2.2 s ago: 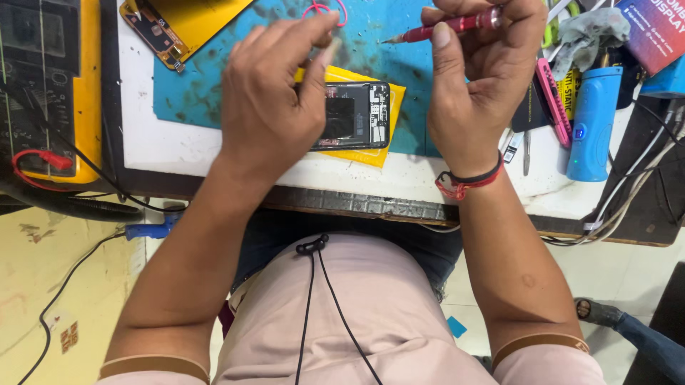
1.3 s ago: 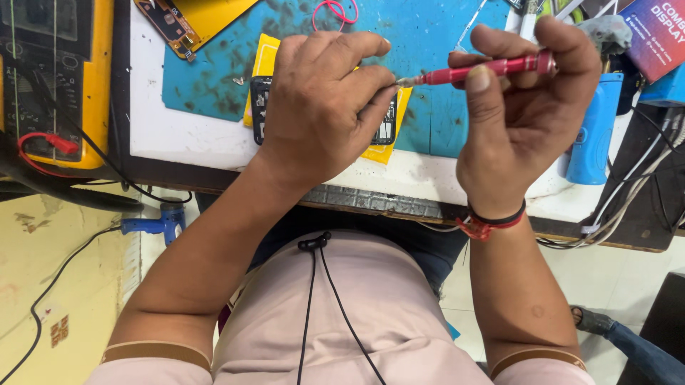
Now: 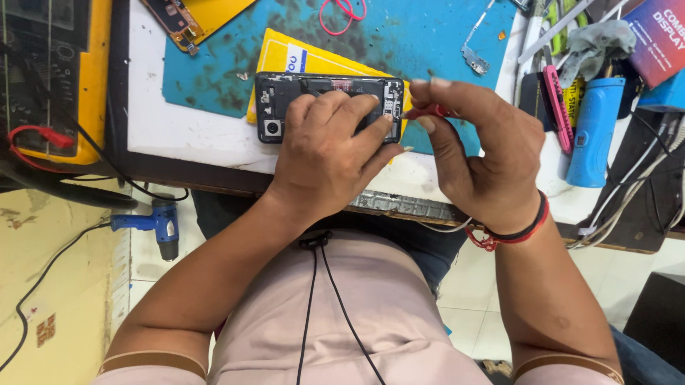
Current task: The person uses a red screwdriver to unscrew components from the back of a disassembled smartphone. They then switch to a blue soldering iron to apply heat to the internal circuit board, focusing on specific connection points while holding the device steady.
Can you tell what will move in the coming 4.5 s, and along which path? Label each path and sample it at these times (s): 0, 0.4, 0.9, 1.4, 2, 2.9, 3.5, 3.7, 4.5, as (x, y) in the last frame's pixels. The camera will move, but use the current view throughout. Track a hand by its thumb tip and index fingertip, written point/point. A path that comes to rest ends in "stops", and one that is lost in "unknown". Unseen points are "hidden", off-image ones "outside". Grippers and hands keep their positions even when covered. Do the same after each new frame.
red precision screwdriver: (430, 110) (422, 112) (416, 112) (412, 116) (463, 3) (450, 12) (467, 79) (467, 89) (460, 102)
disassembled black smartphone: (329, 108) (324, 109) (324, 109) (326, 111) (330, 111) (341, 117) (325, 111) stops
left hand: (397, 150)/(388, 121) (393, 149)/(384, 125) (393, 151)/(384, 125) (395, 152)/(386, 125) (398, 151)/(391, 126) (337, 56)/(339, 28) (384, 102)/(381, 87) (380, 105)/(381, 90) (391, 110)/(386, 98)
right hand: (421, 110)/(436, 81) (430, 130)/(446, 111) (425, 132)/(442, 109) (415, 116)/(467, 120) (438, 10)/(464, 6) (442, 12)/outside (479, 83)/(520, 49) (473, 96)/(518, 61) (454, 111)/(519, 78)

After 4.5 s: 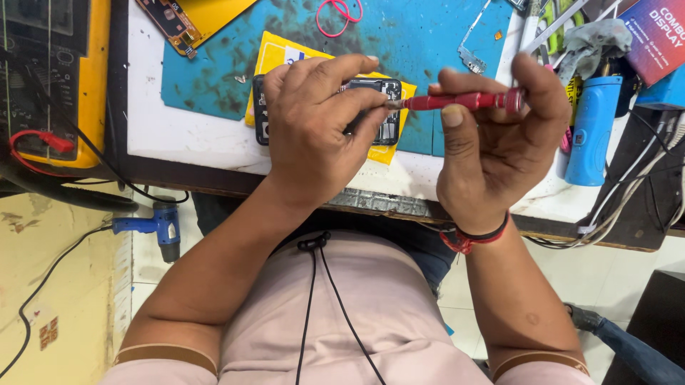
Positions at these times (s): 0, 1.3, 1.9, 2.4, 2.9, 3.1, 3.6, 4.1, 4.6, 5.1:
red precision screwdriver: (458, 102) (391, 94) (385, 93) (395, 89) (399, 94) (394, 91) (408, 38) outside (512, 61) (496, 92)
left hand: (390, 110)/(385, 98) (395, 151)/(378, 121) (394, 152)/(379, 122) (395, 150)/(379, 122) (396, 151)/(379, 121) (395, 150)/(379, 122) (408, 110)/(365, 24) (418, 76)/outside (413, 83)/(398, 38) (407, 97)/(402, 90)
right hand: (452, 111)/(517, 78) (406, 90)/(466, 89) (394, 91)/(421, 77) (411, 80)/(477, 85) (409, 82)/(471, 94) (399, 82)/(449, 89) outside outside (534, 64)/(572, 33) (503, 91)/(547, 59)

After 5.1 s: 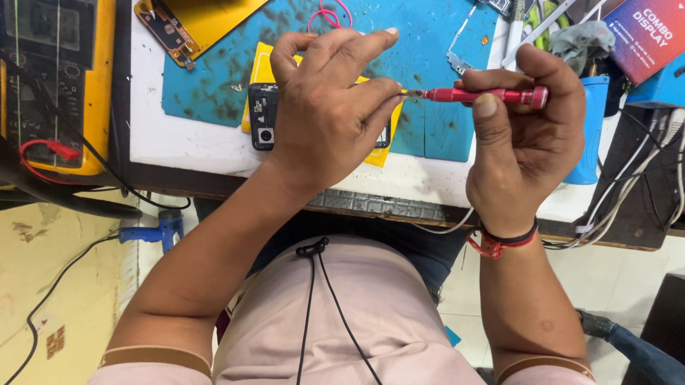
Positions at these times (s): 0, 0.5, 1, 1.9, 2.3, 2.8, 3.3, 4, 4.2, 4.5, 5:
red precision screwdriver: (476, 96) (459, 92) (415, 78) (385, 79) (393, 67) (385, 78) (376, 79) (386, 76) outside (390, 1) (449, 84)
left hand: (392, 103)/(387, 97) (396, 153)/(373, 89) (393, 161)/(372, 128) (387, 154)/(370, 127) (387, 154)/(369, 127) (387, 153)/(369, 126) (388, 154)/(370, 127) (387, 154)/(369, 127) (388, 154)/(371, 129) (395, 151)/(382, 116) (375, 124)/(363, 100)
right hand: (483, 95)/(523, 64) (451, 99)/(494, 69) (411, 83)/(434, 54) (398, 63)/(461, 74) (390, 81)/(431, 61) (397, 70)/(443, 68) (378, 74)/(400, 58) (387, 59)/(444, 55) (417, 16)/(425, 7) outside (466, 76)/(486, 53)

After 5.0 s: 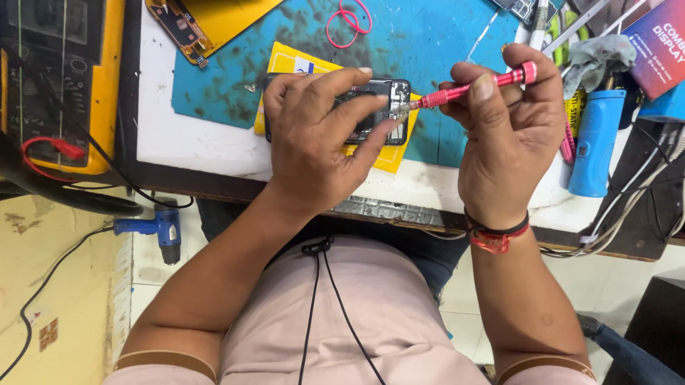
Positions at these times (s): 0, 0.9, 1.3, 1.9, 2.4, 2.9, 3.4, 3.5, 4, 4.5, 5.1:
red precision screwdriver: (469, 89) (464, 113) (456, 123) (442, 112) (430, 112) (425, 117) (408, 113) (403, 113) (402, 112) hidden hidden
left hand: (391, 126)/(380, 102) (383, 131)/(378, 122) (384, 131)/(379, 124) (408, 153)/(381, 103) (406, 153)/(378, 106) stops
right hand: (487, 82)/(508, 59) (460, 111)/(505, 85) (442, 124)/(494, 89) (438, 114)/(472, 73) (427, 112)/(443, 79) (403, 115)/(426, 105) (403, 109)/(454, 106) (416, 111)/(475, 114) (417, 108)/(469, 105) (409, 115)/(453, 108) (403, 102)/(460, 108)

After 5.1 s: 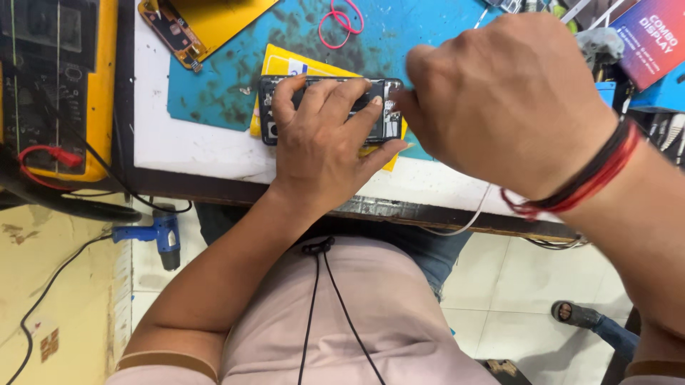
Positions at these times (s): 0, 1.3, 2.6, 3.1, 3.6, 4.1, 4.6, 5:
red precision screwdriver: hidden (496, 109) (446, 97) (431, 87) (431, 83) (414, 97) (412, 99) (449, 33)
left hand: (402, 144)/(376, 104) (404, 144)/(390, 114) (402, 148)/(385, 121) (402, 144)/(385, 120) (400, 144)/(382, 124) (398, 147)/(382, 126) (396, 147)/(380, 124) (396, 148)/(380, 92)
right hand: (401, 96)/(457, 99) (500, 115)/(553, 92) (450, 105)/(477, 73) (415, 93)/(443, 72) (416, 96)/(460, 80) (429, 86)/(482, 93) (414, 98)/(457, 94) (448, 113)/(474, 77)

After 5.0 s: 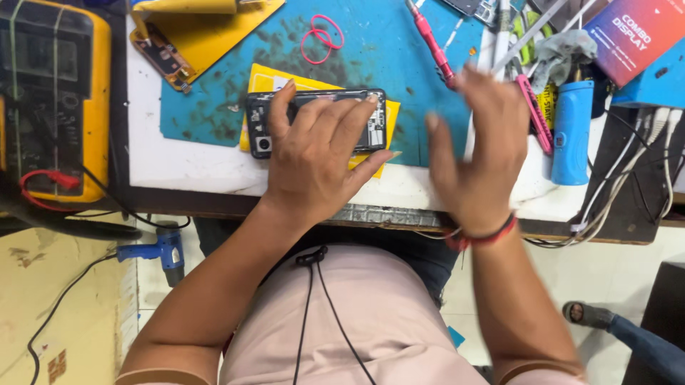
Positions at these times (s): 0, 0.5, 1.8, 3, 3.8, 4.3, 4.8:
disassembled black smartphone: (317, 123) (329, 122) (332, 131) (332, 131) (332, 131) (332, 131) (331, 122)
blue soldering iron tool: (573, 132) (580, 141) (391, 221) (362, 239) (336, 275) (347, 215) (457, 212)
pink utility knife: (535, 113) (535, 113) (536, 112) (475, 115) (569, 92) stops
left hand: (390, 154)/(371, 100) (372, 154)/(334, 73) (400, 222)/(396, 186) (369, 242)/(365, 202) (344, 296)/(368, 265) (358, 239)/(340, 156) (344, 157)/(334, 89)
right hand: (437, 118)/(459, 83) (563, 163)/(596, 147) (518, 161)/(511, 159) (485, 140)/(487, 120) (445, 286)/(454, 278) (533, 197)/(527, 178) (445, 216)/(450, 187)

